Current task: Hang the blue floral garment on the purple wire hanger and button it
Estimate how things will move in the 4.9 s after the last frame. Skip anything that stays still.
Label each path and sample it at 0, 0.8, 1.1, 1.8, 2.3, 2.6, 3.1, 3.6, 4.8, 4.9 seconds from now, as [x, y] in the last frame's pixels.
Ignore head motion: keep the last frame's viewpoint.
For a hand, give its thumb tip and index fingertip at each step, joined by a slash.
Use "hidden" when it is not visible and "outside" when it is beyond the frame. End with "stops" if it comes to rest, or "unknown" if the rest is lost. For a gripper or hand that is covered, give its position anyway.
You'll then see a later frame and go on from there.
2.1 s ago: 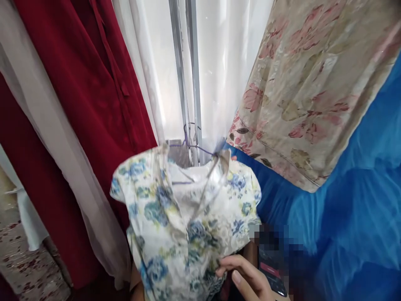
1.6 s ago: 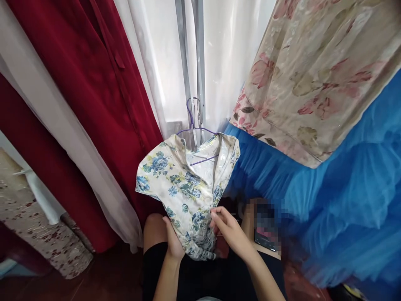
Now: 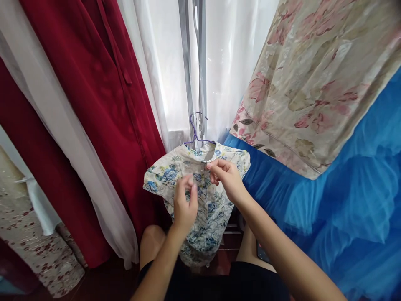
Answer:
blue floral garment: [199, 196] [200, 184] [204, 211] [207, 249] [246, 249] [247, 218] [214, 205] [203, 190] [200, 206] [190, 221]
purple wire hanger: [197, 142] [190, 150] [182, 147] [194, 153] [194, 153] [194, 153] [194, 153] [189, 147] [166, 145] [148, 155]
right hand: [208, 165]/[209, 172] [202, 189]/[206, 195] [218, 207]/[220, 215] [212, 227]/[209, 215] [254, 211]/[250, 218] [254, 160]/[259, 170] [207, 145]/[213, 152] [212, 146]/[220, 146] [221, 157]/[216, 164] [197, 225]/[181, 209]

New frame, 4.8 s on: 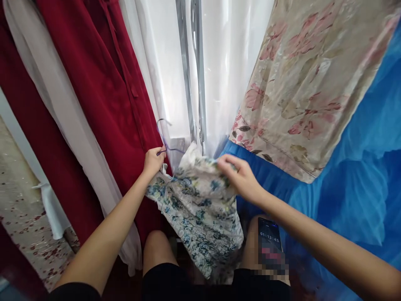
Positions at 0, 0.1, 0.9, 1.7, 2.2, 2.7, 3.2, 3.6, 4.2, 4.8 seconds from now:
blue floral garment: [200, 209] [191, 223] [163, 254] [205, 235] [202, 201] [214, 206] [202, 209] [206, 216] [205, 208] [213, 195]
purple wire hanger: [169, 152] [153, 162] [164, 192] [210, 180] [205, 142] [207, 153] [206, 151] [207, 156] stops
left hand: [168, 146]/[166, 158] [157, 146]/[163, 159] [189, 157]/[189, 157] [204, 181]/[200, 174] [167, 185]/[160, 176] [182, 210]/[180, 205] [180, 250]/[182, 231] [196, 268]/[196, 241] [191, 247]/[182, 233] [223, 238]/[227, 240]
right hand: [218, 163]/[214, 169] [196, 223]/[182, 210] [239, 181]/[249, 194] [276, 176]/[271, 181] [260, 153]/[256, 160] [257, 164]/[254, 170] [263, 156]/[256, 159] [259, 198]/[271, 192] [224, 223]/[226, 239] [231, 208]/[229, 218]

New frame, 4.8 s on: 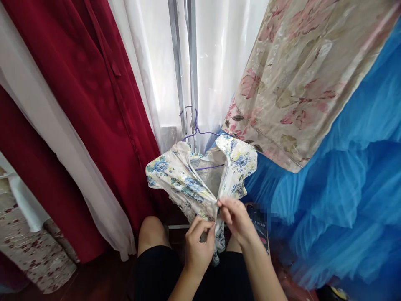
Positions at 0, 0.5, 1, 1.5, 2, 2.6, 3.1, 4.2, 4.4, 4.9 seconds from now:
blue floral garment: [202, 186] [195, 189] [197, 195] [194, 187] [216, 186] [209, 242] [198, 236] [185, 202] [186, 208] [184, 207]
purple wire hanger: [198, 142] [198, 142] [198, 142] [198, 142] [198, 142] [198, 142] [198, 142] [198, 142] [198, 142] [194, 152]
left hand: [210, 227]/[215, 229] [200, 232]/[209, 231] [202, 153]/[205, 153] [138, 168]/[140, 173] [173, 192]/[176, 191] [205, 213]/[209, 205] [167, 231]/[162, 230] [145, 169]/[148, 171] [146, 174]/[146, 180] [139, 159]/[140, 164]
right hand: [219, 198]/[217, 208] [201, 149]/[199, 155] [205, 153]/[206, 161] [196, 187]/[200, 195] [227, 197]/[230, 198] [206, 214]/[199, 215] [212, 214]/[215, 213] [211, 168]/[217, 173] [213, 170]/[217, 175] [210, 175]/[213, 181]

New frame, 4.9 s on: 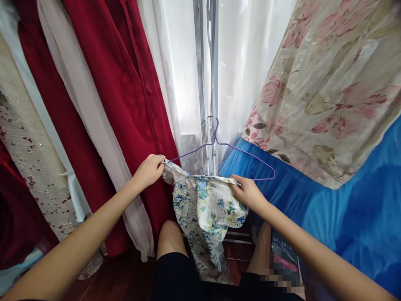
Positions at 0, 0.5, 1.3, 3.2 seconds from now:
blue floral garment: [204, 213] [199, 206] [223, 207] [225, 200]
purple wire hanger: [218, 159] [222, 157] [223, 153] [217, 143]
left hand: [164, 163]/[165, 167] [190, 156]/[192, 153] [191, 161]/[196, 156] [165, 164]/[170, 165]
right hand: [231, 183]/[234, 189] [242, 185]/[238, 176] [269, 174]/[273, 154] [309, 162]/[284, 165]

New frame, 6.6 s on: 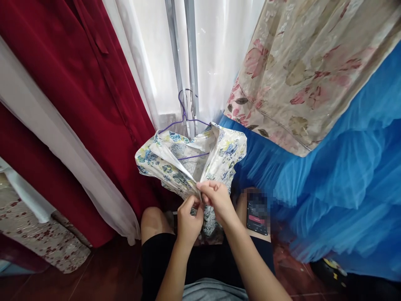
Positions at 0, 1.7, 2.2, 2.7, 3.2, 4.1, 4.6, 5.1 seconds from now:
blue floral garment: [194, 171] [200, 186] [202, 217] [230, 233] [224, 220] [202, 182] [193, 177] [192, 187]
purple wire hanger: [186, 134] [186, 134] [186, 134] [186, 134] [186, 134] [186, 134] [183, 126] [184, 128]
right hand: [198, 182]/[205, 195] [203, 180]/[206, 188] [204, 202]/[203, 204] [235, 199]/[230, 199] [232, 197]/[231, 195] [206, 132]/[209, 134] [209, 131]/[209, 133] [231, 150]/[225, 157]

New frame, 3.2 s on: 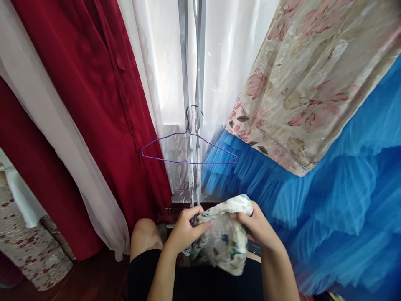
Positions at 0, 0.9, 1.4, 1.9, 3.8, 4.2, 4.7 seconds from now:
blue floral garment: [222, 237] [201, 194] [192, 189] [191, 199] [201, 222] [212, 223] [203, 199]
purple wire hanger: [189, 147] [189, 147] [187, 138] [189, 140] [199, 167] [202, 169] [210, 132]
left hand: [212, 223]/[207, 220] [169, 194]/[166, 196] [147, 150]/[151, 150] [157, 136]/[159, 140] unknown
right hand: [231, 213]/[231, 210] [209, 145]/[211, 147] [211, 144]/[211, 146] [232, 164]/[225, 171] [261, 190]/[258, 202] [269, 195]/[268, 207] [255, 158]/[249, 161]

